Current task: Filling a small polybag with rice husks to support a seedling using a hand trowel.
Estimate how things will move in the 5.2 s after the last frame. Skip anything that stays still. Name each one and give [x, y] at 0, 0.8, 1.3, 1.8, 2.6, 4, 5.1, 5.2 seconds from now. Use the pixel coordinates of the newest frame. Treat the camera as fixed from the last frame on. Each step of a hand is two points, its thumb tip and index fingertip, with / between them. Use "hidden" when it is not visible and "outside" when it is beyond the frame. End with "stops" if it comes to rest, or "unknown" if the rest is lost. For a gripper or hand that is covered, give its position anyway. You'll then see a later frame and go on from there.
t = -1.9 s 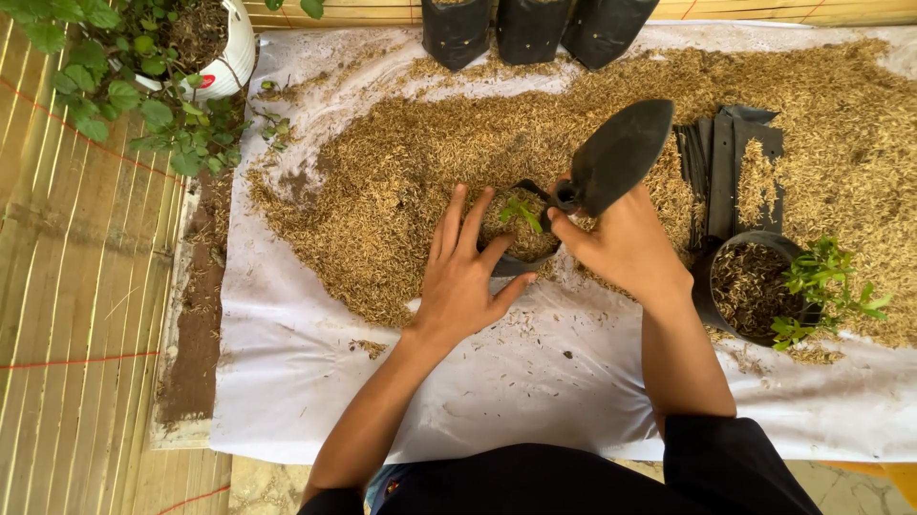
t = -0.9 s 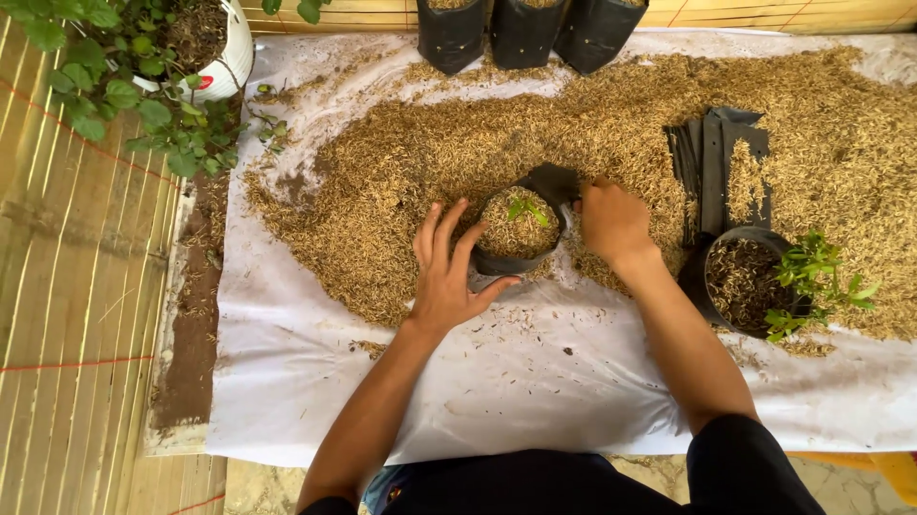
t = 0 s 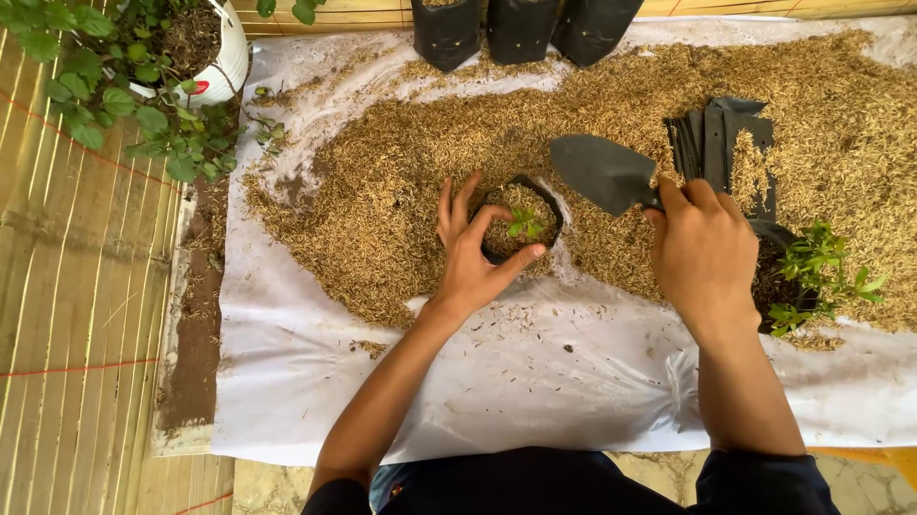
black hand trowel: [609, 177] [589, 167] [674, 69] [617, 133] [582, 144] [626, 133] [559, 120] [546, 128]
left hand: [540, 247]/[518, 220] [540, 272]/[499, 198] [530, 287]/[458, 186] [528, 278]/[466, 189] [524, 275]/[476, 193] [526, 260]/[467, 190] stops
right hand: [651, 210]/[663, 188] [627, 198]/[628, 177] [619, 126]/[626, 97] [554, 181]/[550, 159] [521, 183]/[516, 166] [558, 172]/[557, 159] [509, 165]/[508, 150] [499, 174]/[501, 165]

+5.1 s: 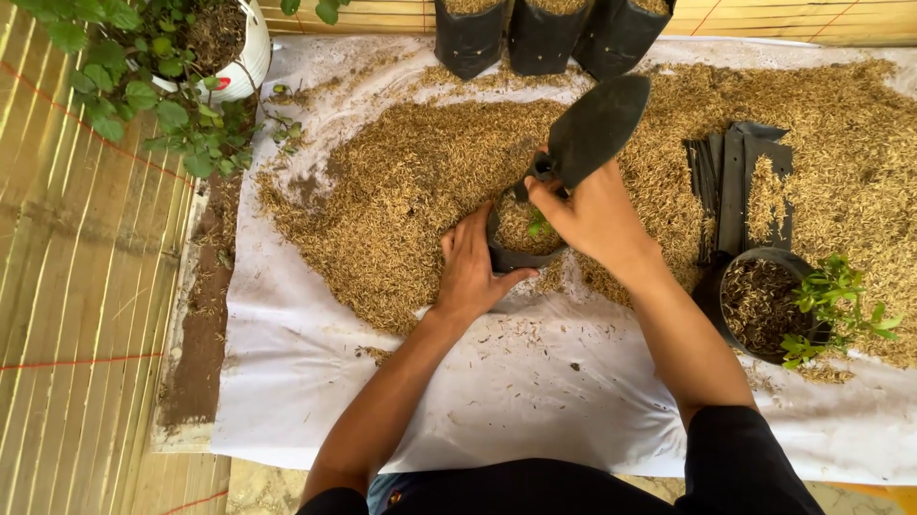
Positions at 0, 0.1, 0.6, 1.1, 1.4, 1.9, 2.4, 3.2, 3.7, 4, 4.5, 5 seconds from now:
black hand trowel: [585, 140] [571, 147] [566, 182] [609, 242] [641, 233] [636, 200] [650, 164] [643, 139] [653, 101] [620, 245] [581, 191] [612, 184]
left hand: [538, 276]/[489, 200] [539, 274]/[485, 198] [541, 277]/[473, 198] [540, 276]/[473, 198] [543, 275]/[477, 200] [554, 267]/[542, 235] [550, 266]/[536, 226] [547, 270]/[503, 202] [533, 259]/[519, 229] [528, 259]/[526, 255] [541, 271]/[520, 236] [546, 279]/[492, 205]
right hand: [530, 182]/[531, 167] [521, 191]/[522, 181] [507, 223]/[514, 212] [542, 252]/[542, 233] [574, 249]/[572, 229] [568, 222]/[574, 204] [572, 193]/[579, 174] [574, 175]/[573, 166] [612, 171]/[618, 163] [641, 290]/[656, 277] [597, 225]/[601, 204] [653, 217]/[666, 209]

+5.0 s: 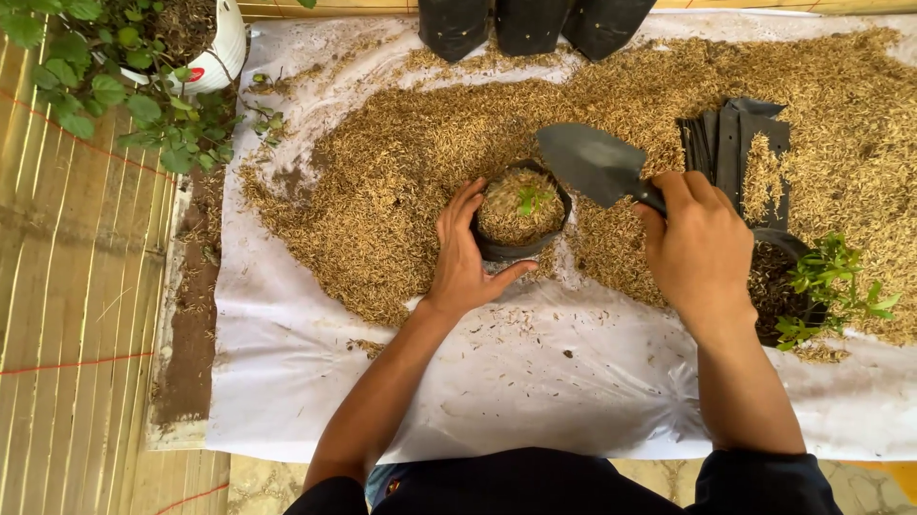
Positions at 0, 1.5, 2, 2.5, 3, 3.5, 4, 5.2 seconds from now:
black hand trowel: [602, 167] [663, 78] [567, 122] [619, 109] [648, 180] [639, 150] [594, 111] [625, 221]
right hand: [645, 201]/[658, 192] [606, 157]/[601, 137] [511, 187]/[509, 157] [554, 160]/[557, 140] [566, 220]/[571, 200] [569, 188]/[572, 171] [531, 158]/[536, 143] [542, 234]/[551, 230]

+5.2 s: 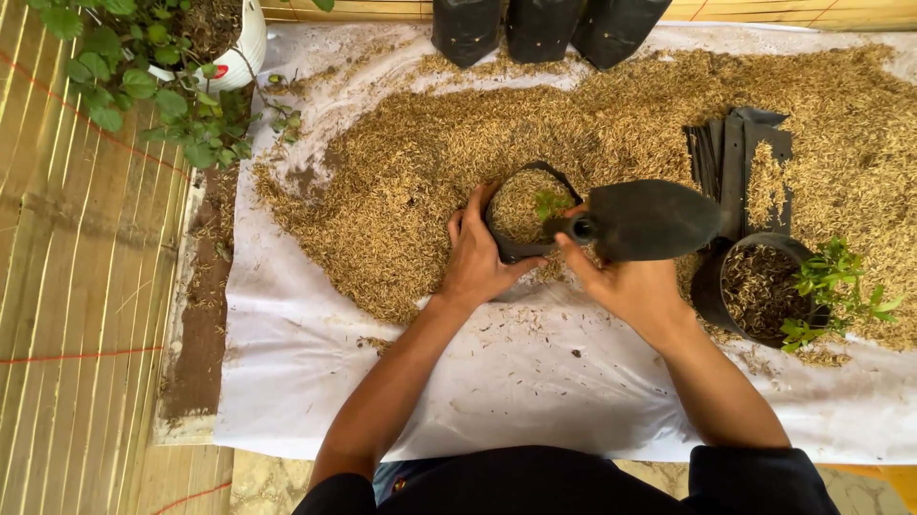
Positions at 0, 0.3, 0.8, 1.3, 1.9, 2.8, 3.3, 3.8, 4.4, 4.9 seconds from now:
black hand trowel: [638, 222] [652, 187] [640, 187] [595, 117] [636, 112] [661, 183] [594, 261] [595, 224] [619, 171] [595, 201]
left hand: [543, 267]/[482, 191] [548, 262]/[497, 189] [555, 264]/[528, 206] [551, 260]/[521, 209] [545, 258]/[512, 210] [536, 255]/[518, 228] [517, 252]/[514, 248] [523, 253]/[510, 242] [543, 271]/[479, 197] [542, 274]/[488, 195]
right hand: [557, 234]/[565, 230] [577, 206]/[592, 213] [557, 214]/[574, 216] [536, 170]/[546, 160] [567, 156]/[574, 138] [642, 248]/[661, 243] [630, 301]/[637, 289] [617, 262]/[625, 253] [647, 213]/[662, 196] [627, 236]/[633, 230]

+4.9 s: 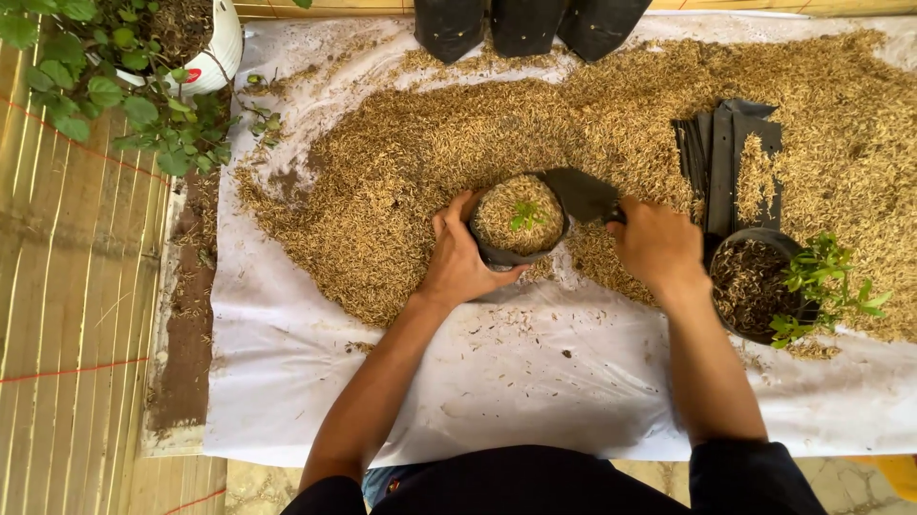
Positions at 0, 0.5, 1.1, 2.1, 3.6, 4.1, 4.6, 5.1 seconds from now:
black hand trowel: [585, 196] [611, 169] [651, 76] [629, 145] [625, 173] [625, 176] [660, 159] [619, 158]
small black polybag with seedling: [517, 220] [518, 216] [515, 218] [518, 216] [515, 213] [517, 215] [529, 229] [532, 239]
left hand: [532, 273]/[474, 194] [526, 271]/[465, 192] [530, 272]/[465, 190] [531, 269]/[472, 187] [531, 268]/[471, 182] [537, 272]/[470, 182] [523, 283]/[491, 194] [516, 298]/[496, 211]
right hand: [618, 232]/[624, 225] [649, 212]/[659, 194] [567, 153]/[571, 129] [556, 194]/[560, 177] [551, 222]/[552, 203] [548, 220]/[550, 206] [573, 202]/[576, 182] [541, 200]/[541, 186]

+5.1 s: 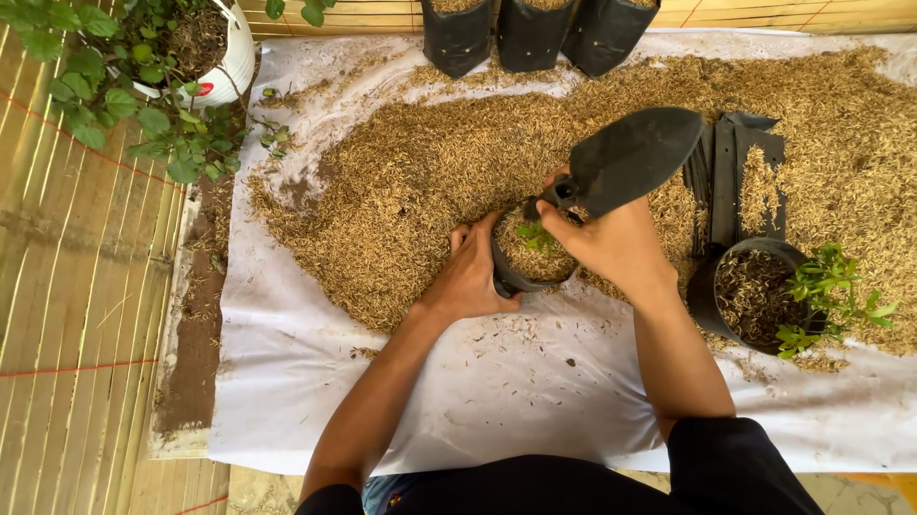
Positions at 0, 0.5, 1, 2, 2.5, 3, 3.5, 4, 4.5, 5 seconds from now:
black hand trowel: [620, 166] [572, 200] [613, 186] [650, 101] [574, 190] [596, 177] [570, 184] [593, 167] [664, 120] [636, 155]
small black polybag with seedling: [536, 246] [530, 249] [535, 246] [520, 222] [520, 221] [518, 222] [520, 221] [518, 223] [525, 226] [534, 235]
left hand: [519, 305]/[500, 219] [521, 299]/[504, 216] [521, 303]/[503, 219] [533, 283]/[474, 204] [538, 280]/[468, 201] [531, 279]/[470, 206] [533, 280]/[472, 197] [528, 279]/[473, 199] [526, 284]/[484, 206] [528, 286]/[498, 209]
right hand: [544, 206]/[544, 192] [518, 249]/[517, 229] [528, 216]/[528, 196] [621, 177]/[641, 176] [588, 219]/[608, 223] [633, 209]/[644, 197] [598, 217]/[599, 208] [630, 204]/[632, 179] [578, 177]/[575, 152] [557, 192]/[560, 169]

